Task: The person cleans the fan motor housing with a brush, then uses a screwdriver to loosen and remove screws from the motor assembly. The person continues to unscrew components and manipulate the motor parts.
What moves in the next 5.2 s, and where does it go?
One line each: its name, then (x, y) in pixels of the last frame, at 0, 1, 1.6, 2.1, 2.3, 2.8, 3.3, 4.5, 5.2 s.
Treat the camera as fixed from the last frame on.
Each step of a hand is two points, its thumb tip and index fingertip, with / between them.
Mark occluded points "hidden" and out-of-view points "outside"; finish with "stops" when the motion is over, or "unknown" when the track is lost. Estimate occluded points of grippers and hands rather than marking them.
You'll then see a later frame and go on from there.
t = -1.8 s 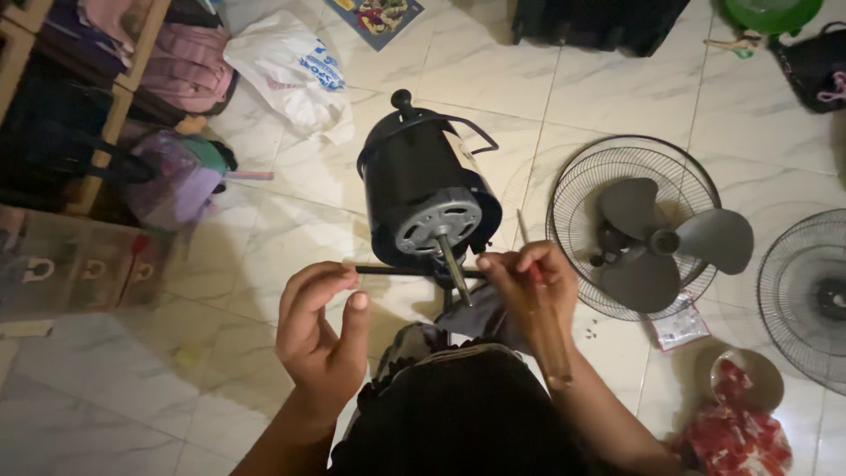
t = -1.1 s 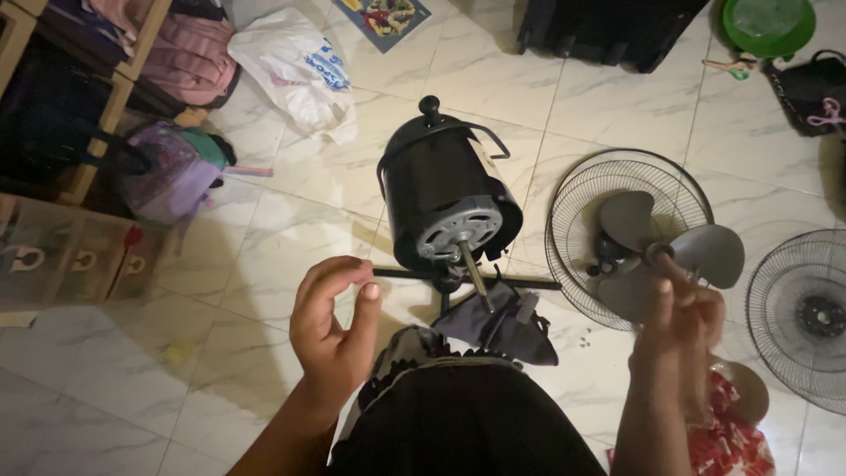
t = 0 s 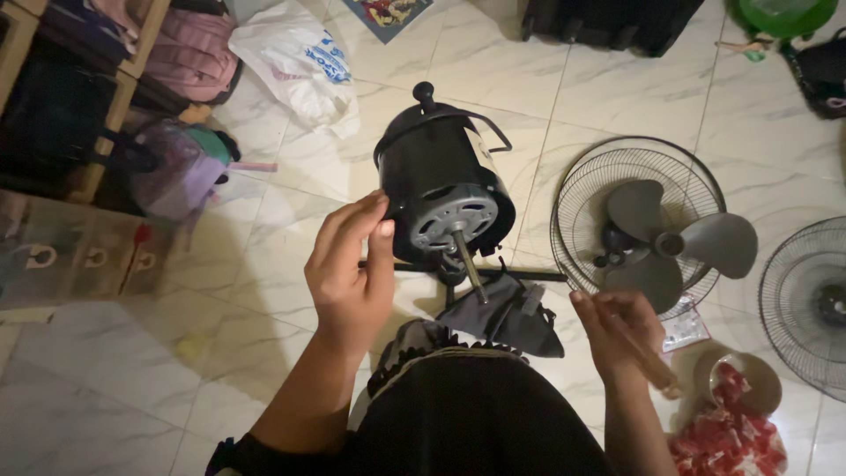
red and amber screwdriver: (621, 333) (542, 397) (528, 258) (513, 243) (496, 254) (517, 222) (542, 236) (657, 286) (636, 333)
left hand: (385, 219)/(381, 203) (479, 348)/(508, 350) (399, 312)/(407, 285) (346, 287)/(353, 270) (352, 268)/(359, 251) (352, 262)/(359, 247) (347, 264)/(354, 250) (392, 278)/(397, 264) (492, 337)/(488, 321)
right hand: (585, 296)/(601, 297) outside/(531, 360) (516, 275)/(534, 260) (492, 241)/(510, 230) (481, 246)/(496, 235) (492, 212)/(505, 208) (520, 220)/(531, 218) (701, 277)/(689, 285) (676, 355)/(659, 336)

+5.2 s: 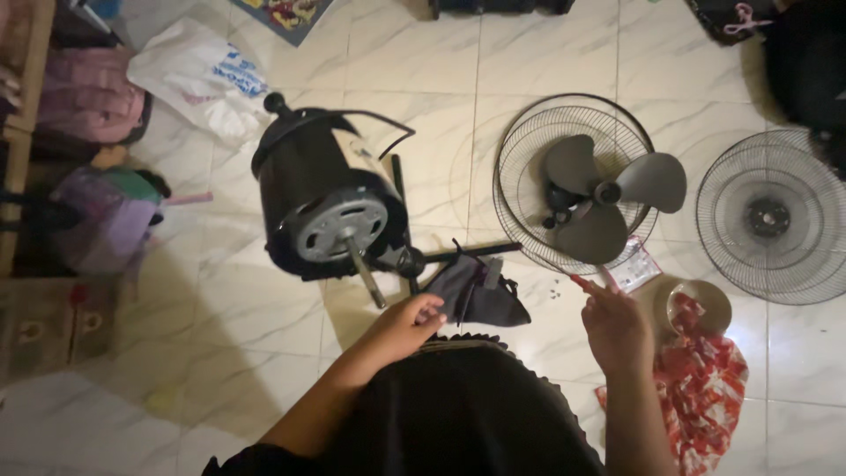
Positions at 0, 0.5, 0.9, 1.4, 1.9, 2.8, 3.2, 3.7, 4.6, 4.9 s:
red and amber screwdriver: (584, 284) (589, 283) (578, 285) (534, 273) (494, 301) (439, 324) (385, 300) (363, 281) (373, 274) (358, 289)
dark gray cloth: (476, 292) (476, 292) (476, 292) (476, 292) (476, 292) (433, 307) (406, 350) stops
left hand: (446, 320)/(441, 305) (452, 308)/(444, 293) (457, 317)/(448, 304) (444, 303)/(437, 303) (422, 305)/(423, 307) (432, 286)/(422, 267) (336, 269)/(284, 239) (320, 256)/(261, 215) (329, 262)/(285, 233) (330, 259)/(290, 227)
right hand: (623, 297)/(605, 282) (615, 288)/(594, 269) (606, 275)/(587, 248) (544, 254)/(529, 255) (510, 292)/(498, 291) (468, 348)/(469, 338) (397, 310)/(398, 298) (385, 290)/(383, 281) (401, 280)/(397, 275) (365, 296)/(367, 285)

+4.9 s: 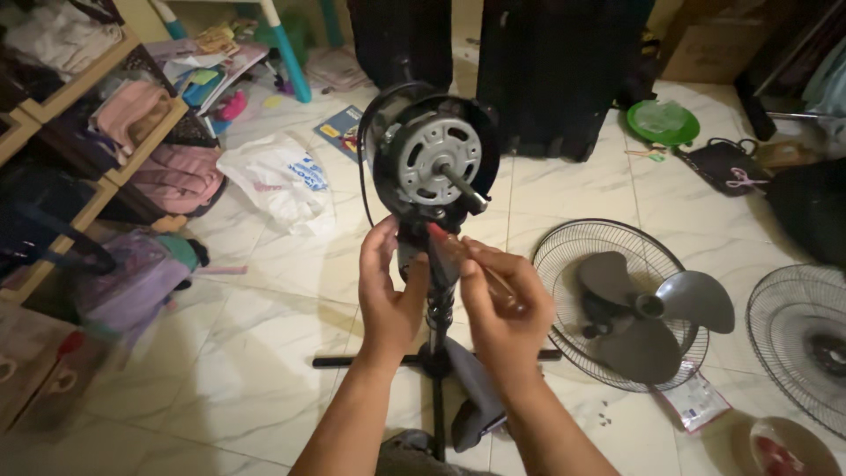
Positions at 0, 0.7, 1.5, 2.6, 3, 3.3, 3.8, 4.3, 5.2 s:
red and amber screwdriver: (463, 259) (468, 276) (456, 266) (462, 270) (478, 232) (464, 264) (474, 274) (477, 262) (474, 244)
left hand: (422, 258)/(395, 220) (421, 257)/(393, 221) (422, 261)/(398, 223) (419, 260)/(399, 224) (421, 258)/(406, 223) (421, 259)/(404, 223) (420, 260)/(401, 223) (422, 261)/(402, 225) (422, 277)/(401, 243)
right hand: (470, 266)/(472, 257) (485, 295)/(486, 286) (458, 268)/(460, 257) (463, 282)/(469, 266) (482, 228)/(478, 225) (468, 265)/(467, 256) (482, 267)/(473, 265) (484, 260)/(481, 255) (482, 247)/(478, 240)

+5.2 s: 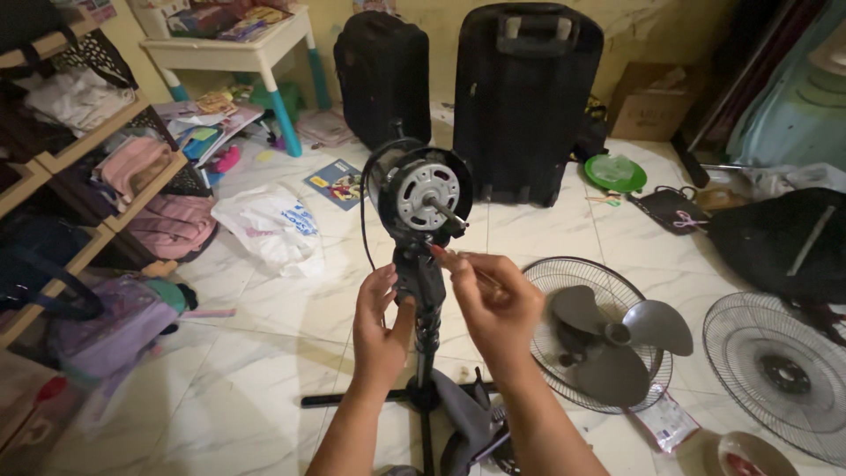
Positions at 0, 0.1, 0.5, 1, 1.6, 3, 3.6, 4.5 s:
red and amber screwdriver: (455, 262) (449, 259) (451, 242) (460, 245) (468, 250) (607, 471) (591, 474) (594, 416)
small metal screw: hidden hidden hidden hidden hidden (571, 427) (553, 446) hidden
left hand: (410, 299)/(390, 270) (409, 300)/(391, 271) (409, 302)/(394, 278) (414, 308)/(396, 280) (411, 309)/(396, 284) (489, 471)/(478, 455) (490, 475)/(480, 461) (475, 431)/(467, 411)
right hand: (462, 264)/(458, 259) (446, 255)/(445, 251) (432, 231)/(437, 231) (441, 235)/(448, 241) (461, 239)/(460, 247) outside (608, 470)/(601, 471) (622, 423)/(595, 412)

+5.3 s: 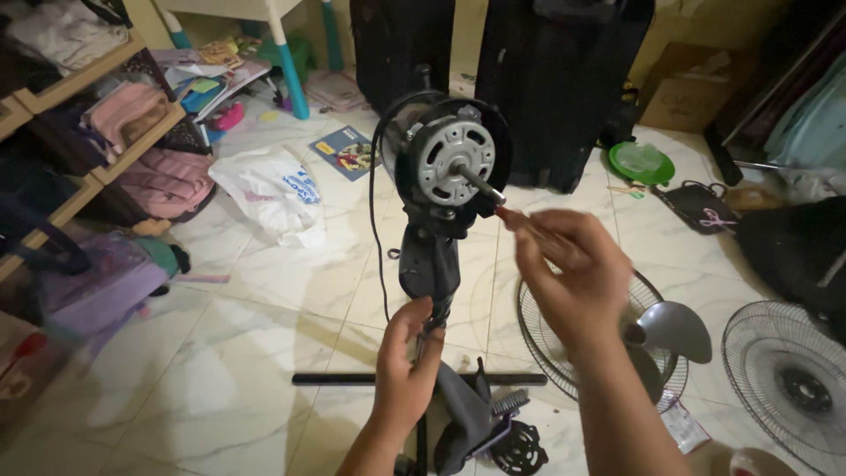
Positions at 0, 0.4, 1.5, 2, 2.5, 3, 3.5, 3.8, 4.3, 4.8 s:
red and amber screwdriver: (525, 226) (549, 214) (538, 219) (524, 211) (526, 202) (614, 237) (585, 247) (532, 220) (563, 206) (554, 213)
black fan stand with motor: (447, 159) (452, 152) (465, 151) (467, 151) (471, 148) (466, 150) (452, 152) stops
left hand: (438, 334)/(426, 306) (434, 347)/(424, 320) (432, 356)/(419, 326) (427, 356)/(414, 325) (425, 358)/(414, 327) (431, 360)/(418, 329) (450, 363)/(438, 332) (446, 366)/(434, 335) stops
right hand: (520, 230)/(533, 221) (541, 216)/(549, 205) (536, 237)/(544, 221) (526, 222)/(536, 211) (517, 205)/(536, 206) (644, 238)/(649, 242) (612, 253)/(614, 249) (518, 217)/(528, 208) (589, 198)/(583, 194) (562, 210)/(570, 208)

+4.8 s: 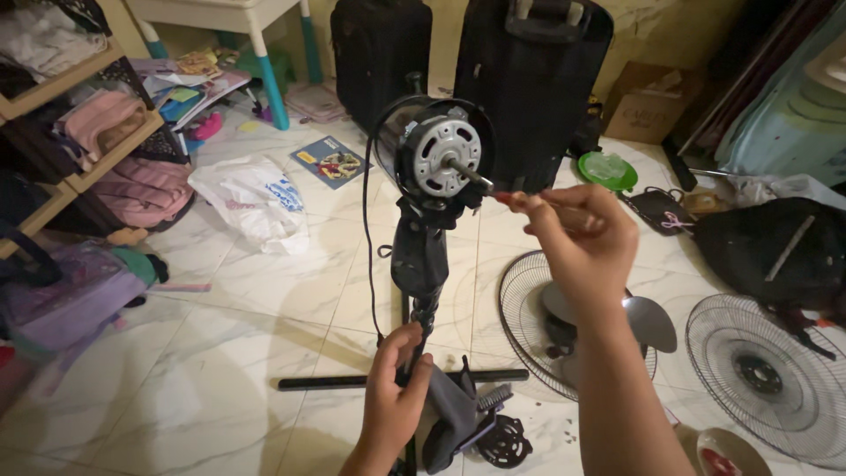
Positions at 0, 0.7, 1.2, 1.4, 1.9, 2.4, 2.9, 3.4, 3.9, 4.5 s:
red and amber screwdriver: (529, 204) (509, 206) (526, 199) (535, 203) (574, 219) (567, 220) (651, 335) (622, 475) outside outside
black fan stand with motor: (439, 153) (445, 152) (446, 148) (454, 151) (443, 154) (442, 150) (413, 242) stops
small metal screw: hidden hidden hidden hidden (491, 213) (476, 209) (567, 300) (622, 400) (586, 417) (574, 401)
left hand: (428, 358)/(416, 330) (428, 356)/(416, 328) (429, 357)/(417, 325) (427, 354)/(415, 325) (435, 354)/(424, 326) (435, 354)/(424, 326) (474, 362)/(466, 333) (510, 402)/(505, 376) stops
right hand: (536, 201)/(542, 199) (496, 210)/(500, 197) (515, 200)/(522, 191) (522, 193)/(528, 189) (588, 214)/(591, 205) (600, 215)/(598, 215) (699, 345)/(687, 348) outside outside outside

